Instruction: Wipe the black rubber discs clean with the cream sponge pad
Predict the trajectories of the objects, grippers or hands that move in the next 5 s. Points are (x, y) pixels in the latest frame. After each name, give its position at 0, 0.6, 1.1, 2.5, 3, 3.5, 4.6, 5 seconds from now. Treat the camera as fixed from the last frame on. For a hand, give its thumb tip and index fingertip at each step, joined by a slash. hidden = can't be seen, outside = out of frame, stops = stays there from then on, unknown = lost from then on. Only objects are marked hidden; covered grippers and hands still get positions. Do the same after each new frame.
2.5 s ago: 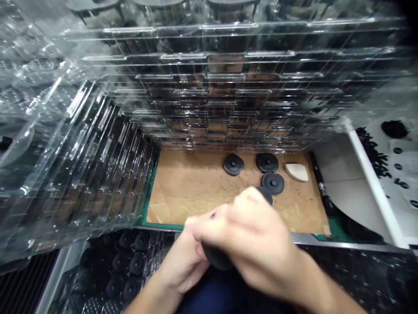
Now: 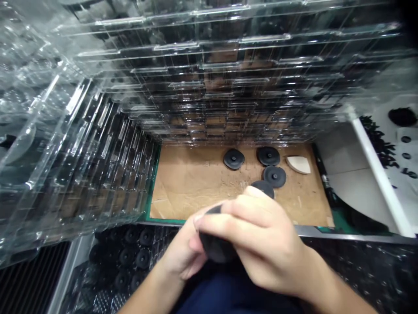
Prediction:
black rubber disc: (217, 237) (215, 213) (208, 219) (217, 237) (193, 209) (194, 215) (211, 232) (204, 239)
cream wedge-shaped sponge pad: (249, 194) (266, 198) (214, 236) (221, 209) (216, 225) (212, 239) (215, 208) (182, 216)
left hand: (212, 231)/(226, 207) (204, 235)/(212, 191) (201, 234)/(211, 193) (211, 253)/(230, 216) (179, 222)/(193, 189) (188, 233)/(194, 191) (199, 242)/(215, 207) (189, 247)/(216, 213)
right hand: (230, 232)/(205, 234) (255, 204)/(248, 182) (223, 236)/(205, 233) (225, 223)/(200, 224) (222, 217)/(213, 215) (223, 236)/(206, 227) (235, 212)/(212, 206) (209, 212)/(186, 217)

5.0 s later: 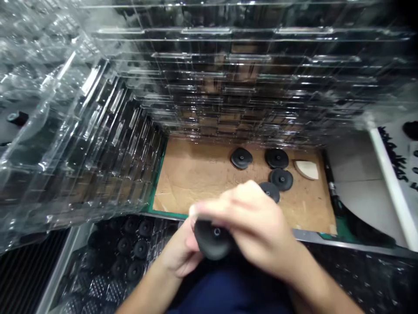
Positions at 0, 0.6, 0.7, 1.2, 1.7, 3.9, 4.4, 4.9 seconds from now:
black rubber disc: (214, 236) (196, 239) (196, 242) (244, 283) (259, 281) hidden hidden hidden
cream wedge-shaped sponge pad: (196, 212) (221, 187) stops
left hand: (201, 244)/(225, 211) (165, 229)/(212, 215) (166, 237)/(208, 212) (254, 303)/(205, 242) outside/(233, 193) unknown
right hand: (224, 210)/(199, 213) (238, 214)/(228, 208) (240, 221)/(229, 222) (279, 258)/(275, 257) (277, 302)/(273, 291) (389, 193)/(364, 177) outside (395, 306)/(358, 283)

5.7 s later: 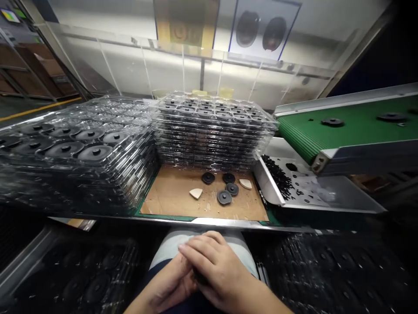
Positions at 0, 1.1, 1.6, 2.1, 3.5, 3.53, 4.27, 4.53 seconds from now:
black rubber disc: (201, 276) (181, 167) (192, 168) (189, 172) (189, 173) (190, 173) (197, 178) (197, 185)
cream wedge-shaped sponge pad: (196, 193) (183, 174) (198, 171) (182, 167) (206, 199) (209, 193) (196, 170) (194, 171)
left hand: (192, 244)/(204, 238) (186, 177)/(187, 175) (190, 176)/(195, 177) (186, 177)/(196, 181) (185, 178)/(189, 179) (186, 178)/(190, 179) (198, 181)/(198, 178) (196, 188)/(197, 185)
right hand: (189, 291)/(177, 250) (186, 177)/(179, 171) (200, 176)/(193, 174) (191, 168)/(184, 171) (207, 197)/(204, 196) (208, 193)/(205, 192) (206, 177)/(199, 171) (197, 177)/(189, 176)

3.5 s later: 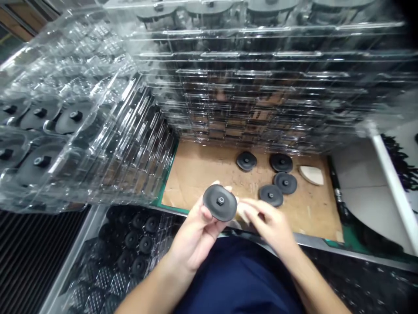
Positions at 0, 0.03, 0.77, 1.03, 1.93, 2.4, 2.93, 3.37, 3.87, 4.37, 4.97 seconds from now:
black rubber disc: (219, 202) (221, 203) (233, 243) (232, 243) (252, 246) (244, 258) (236, 226) (221, 207) (221, 221) (211, 221) (198, 221)
cream wedge-shaped sponge pad: (246, 212) (252, 206) (252, 242) (237, 228) (271, 230) (270, 239) (250, 204) (241, 204) (221, 198) (218, 217) (222, 192)
left hand: (212, 205)/(219, 185) (214, 207)/(220, 185) (242, 240)/(237, 198) (236, 243)/(233, 204) (238, 259)/(255, 211) (249, 268)/(256, 224) (230, 245)/(236, 196) (213, 216)/(218, 186) (231, 227)/(230, 198) unknown
right hand: (247, 208)/(241, 202) (250, 205)/(243, 197) (268, 244)/(248, 220) (243, 238)/(219, 221) (269, 224)/(260, 211) (264, 246)/(230, 241) (256, 207)/(233, 203) (240, 206)/(232, 202) (232, 213)/(215, 203) (236, 213)/(212, 218) (234, 204)/(224, 198)

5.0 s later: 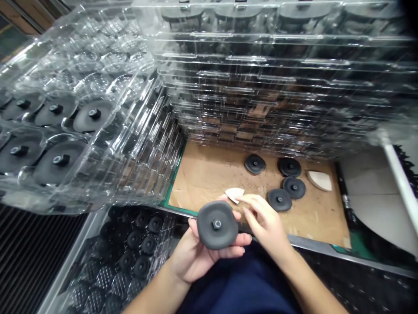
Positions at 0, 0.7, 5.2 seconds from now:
black rubber disc: (217, 225) (239, 238) hidden
left hand: (197, 222)/(223, 201) (244, 257)/(229, 201) unknown
right hand: (246, 207)/(235, 200) (258, 241)/(253, 230) unknown

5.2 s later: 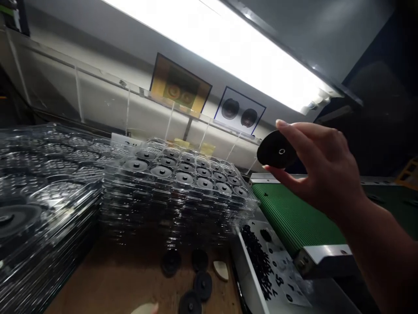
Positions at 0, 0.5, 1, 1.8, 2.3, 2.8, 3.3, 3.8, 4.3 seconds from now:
black rubber disc: (279, 151) (216, 274) outside outside outside outside outside outside outside
cream wedge-shaped sponge pad: (144, 310) (144, 310) (144, 310) (115, 303) outside outside outside (122, 295) outside

